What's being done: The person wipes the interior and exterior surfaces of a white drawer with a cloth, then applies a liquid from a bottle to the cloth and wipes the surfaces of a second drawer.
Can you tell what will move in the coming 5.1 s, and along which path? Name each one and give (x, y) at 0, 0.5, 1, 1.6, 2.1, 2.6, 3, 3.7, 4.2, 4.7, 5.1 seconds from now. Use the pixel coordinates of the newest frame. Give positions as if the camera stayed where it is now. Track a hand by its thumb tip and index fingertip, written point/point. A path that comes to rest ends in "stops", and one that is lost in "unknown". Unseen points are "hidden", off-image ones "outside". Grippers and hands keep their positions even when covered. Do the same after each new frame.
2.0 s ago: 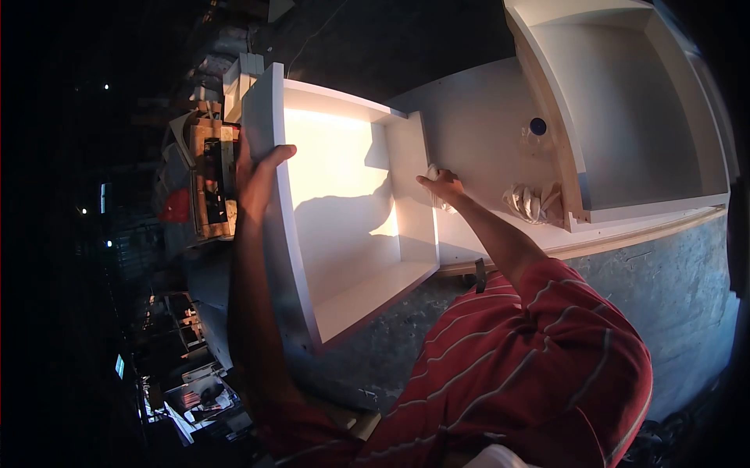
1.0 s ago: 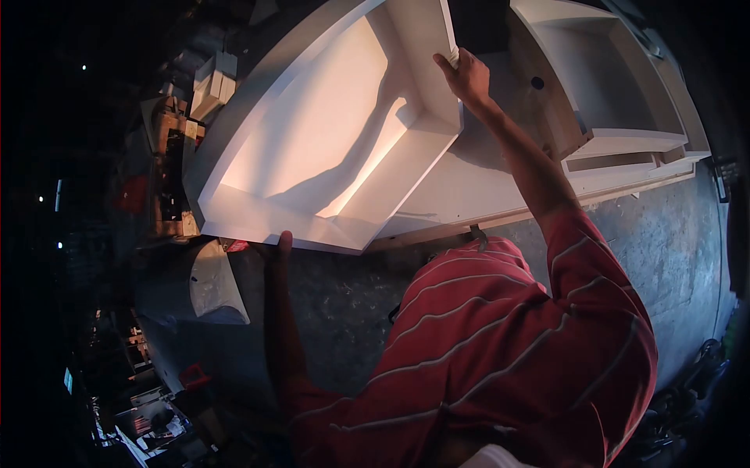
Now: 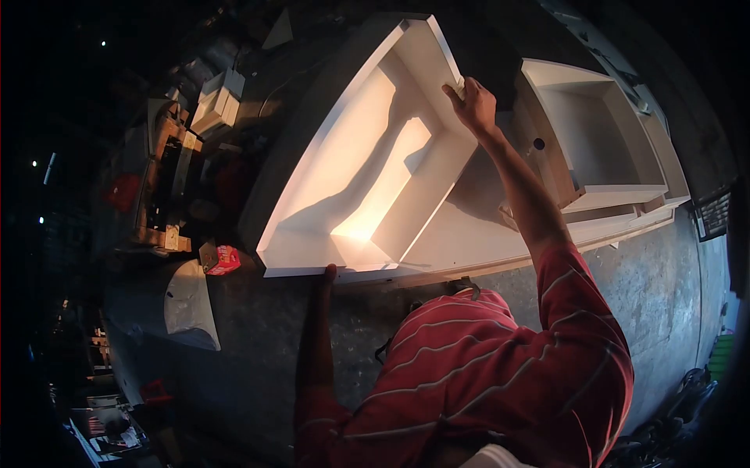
white wooden drawer: (366, 158) (361, 154) (370, 165) (363, 189) (370, 186) (361, 180) (378, 183) (385, 176) (383, 166) (408, 158) (398, 165)
cream ribbed cloth: (461, 85) (377, 61) (393, 104) (403, 144) (360, 226) (350, 232) (392, 129) (465, 97) (468, 104) (473, 108) (446, 143)
left hand: (332, 264)/(324, 250) (375, 244)/(367, 236) (399, 240)/(398, 236) (382, 295)/(359, 273) (338, 238)/(292, 210) (332, 236)/(294, 213) (327, 240)/(286, 220) (334, 244)/(298, 225) (349, 209)/(321, 120) (395, 190)/(384, 111) (400, 188)/(383, 110)
right hand: (443, 84)/(461, 86) (374, 64)/(370, 50) (372, 124)/(361, 114) (395, 158)/(377, 146) (344, 267)/(327, 246) (341, 222)/(326, 205) (368, 155)/(351, 132) (468, 92)/(460, 81) (476, 99)/(469, 87) (461, 119)/(463, 101) (448, 134)/(443, 121)

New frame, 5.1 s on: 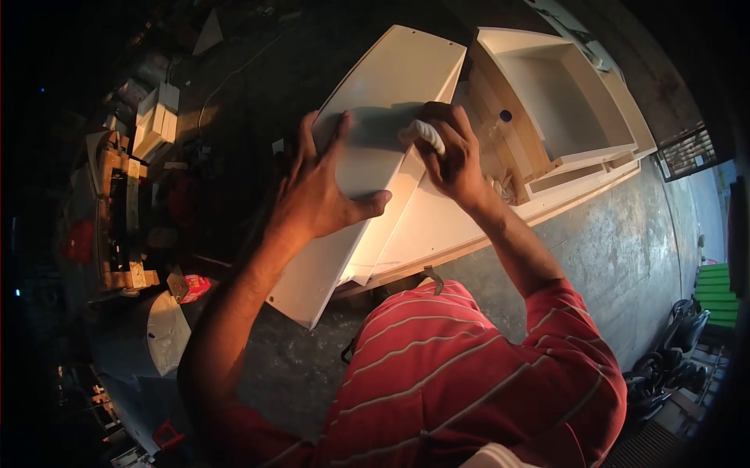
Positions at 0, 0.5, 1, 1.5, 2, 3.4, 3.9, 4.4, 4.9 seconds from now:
cream ribbed cloth: (422, 137) (444, 104) (442, 113) (435, 115) (434, 113) (377, 84) (399, 78) (435, 73) (446, 72)
left hand: (377, 197)/(344, 109) (385, 195)/(344, 112) (386, 197)/(347, 113) (386, 196)/(346, 111) (385, 194)/(346, 111) (384, 194)/(324, 96) (387, 198)/(319, 96) (387, 199)/(312, 94) (386, 203)/(328, 99)
right hand: (422, 126)/(417, 112) (437, 107)/(430, 97) (440, 103)/(435, 90) (430, 116)/(427, 103) (428, 109)/(431, 98) (362, 111)/(351, 82) (399, 99)/(380, 77) (427, 87)/(417, 76) (447, 77)/(451, 70)

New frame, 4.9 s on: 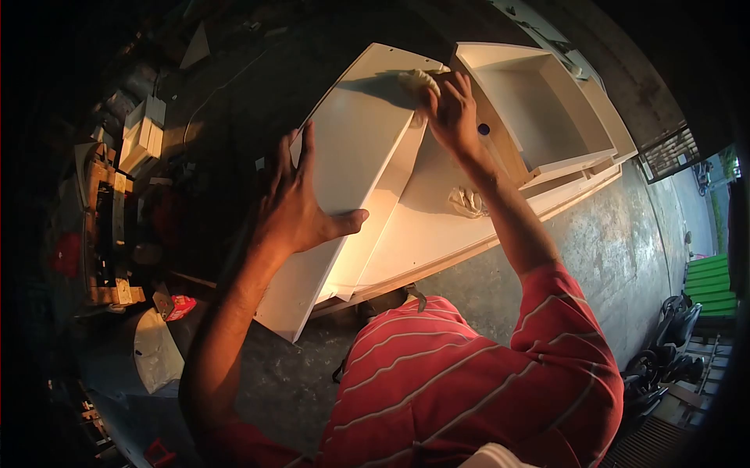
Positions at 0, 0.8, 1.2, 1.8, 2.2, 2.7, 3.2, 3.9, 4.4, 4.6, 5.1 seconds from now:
white wooden drawer: (352, 187) (353, 191) (354, 193) (353, 193) (357, 194) (355, 193) (355, 192) (351, 190) (343, 193) stops
cream ribbed cloth: (422, 88) (392, 155) (450, 126) (400, 165) (404, 158) (401, 158) (413, 138) (445, 139) (420, 202) (457, 190) (460, 154)
right hand: (423, 94)/(427, 86) (395, 150)/(399, 145) (473, 101)/(468, 90) (399, 138)/(399, 132) (405, 132)/(403, 128) (407, 134)/(402, 130) (411, 126)/(407, 123) (452, 105)/(444, 106) (427, 173)/(424, 177) (460, 164)/(463, 168) (460, 135)/(476, 133)

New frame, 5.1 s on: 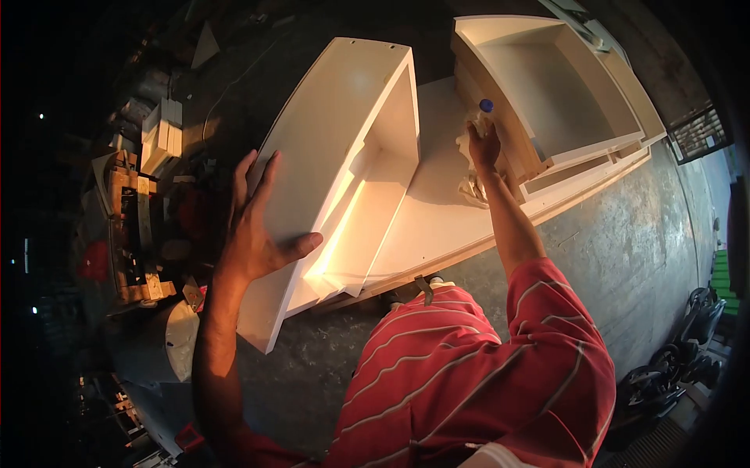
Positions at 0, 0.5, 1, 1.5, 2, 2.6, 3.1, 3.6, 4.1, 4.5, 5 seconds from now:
cream ribbed cloth: (469, 140) (459, 242) (477, 257) (467, 195) (451, 197) (454, 176) (466, 149) (465, 159) (473, 189) (471, 200) (487, 160)
clear plastic bottle with blue cap: (482, 124) (380, 285) (416, 294) (452, 250) (458, 207) (451, 187) (427, 192) (427, 195) (464, 189) (470, 190) (459, 154)
left hand: (321, 237)/(274, 149) (438, 277)/(393, 212) (449, 220)/(424, 180) (461, 225)/(445, 181) (450, 218)/(439, 188) (452, 201)/(439, 169) (447, 194)/(422, 171) (443, 195)/(423, 171) (452, 204)/(454, 179) (452, 206)/(452, 194) (462, 163)/(454, 136)
right hand: (467, 119)/(485, 116) (429, 234)/(425, 199) (465, 219)/(460, 205) (499, 181)/(478, 157) (465, 188)/(453, 171) (468, 161)/(459, 148) (493, 116)/(465, 114) (469, 148)/(469, 133) (479, 171)/(470, 171) (480, 179)/(470, 181) (507, 140)/(490, 136)

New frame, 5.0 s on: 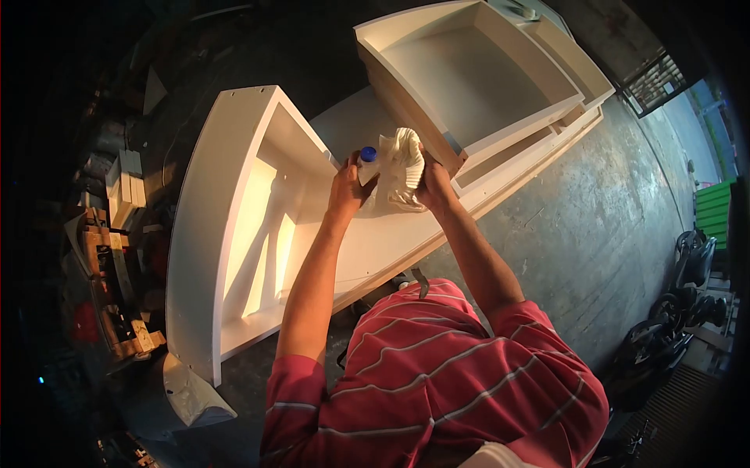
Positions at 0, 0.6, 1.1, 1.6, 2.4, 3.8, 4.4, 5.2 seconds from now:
white wooden drawer: (248, 225) (248, 225) (248, 225) (261, 234) (271, 226) (287, 223) (278, 226) (262, 231)
cream ribbed cloth: (402, 166) (402, 140) (257, 117) (290, 120) (294, 131) (261, 203) (259, 196) (263, 170)
clear plastic bottle with blue cap: (366, 170) (374, 150) (349, 169) stops
left hand: (379, 175)/(365, 149) (396, 155)/(373, 129) (308, 368)/(284, 337) (227, 352)/(180, 303) (234, 288)/(191, 217) (240, 276)/(204, 213) stops
right hand: (419, 141)/(402, 140) (424, 119)/(397, 119) (263, 116)/(255, 102) (281, 106)/(267, 106) (272, 119)/(265, 118) (243, 193)/(244, 180) (240, 191)/(242, 177) (251, 168)/(251, 147)

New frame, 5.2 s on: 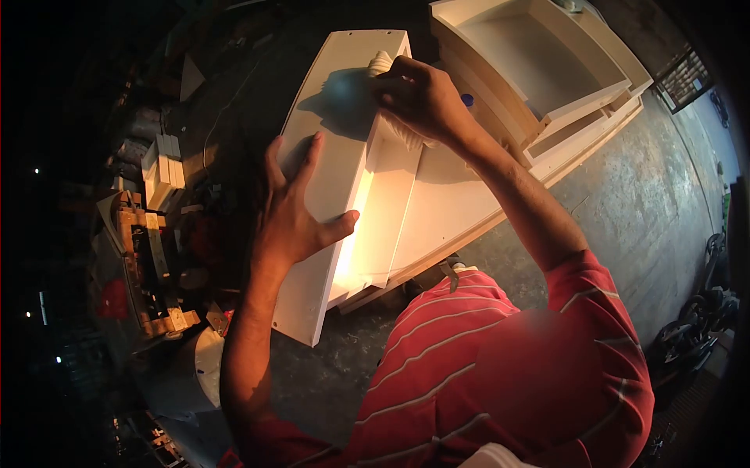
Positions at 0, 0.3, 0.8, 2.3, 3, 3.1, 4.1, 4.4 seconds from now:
cream ribbed cloth: (390, 99) (392, 103) (382, 141) (384, 120) (415, 81) (417, 70) (422, 68) (415, 75)
right hand: (379, 95)/(377, 77) (380, 102)/(374, 93) (370, 118)/(375, 107) (376, 116)/(374, 109) (392, 52)/(398, 46) (393, 46)/(401, 40) (394, 54)/(395, 47) (393, 51)/(399, 48)

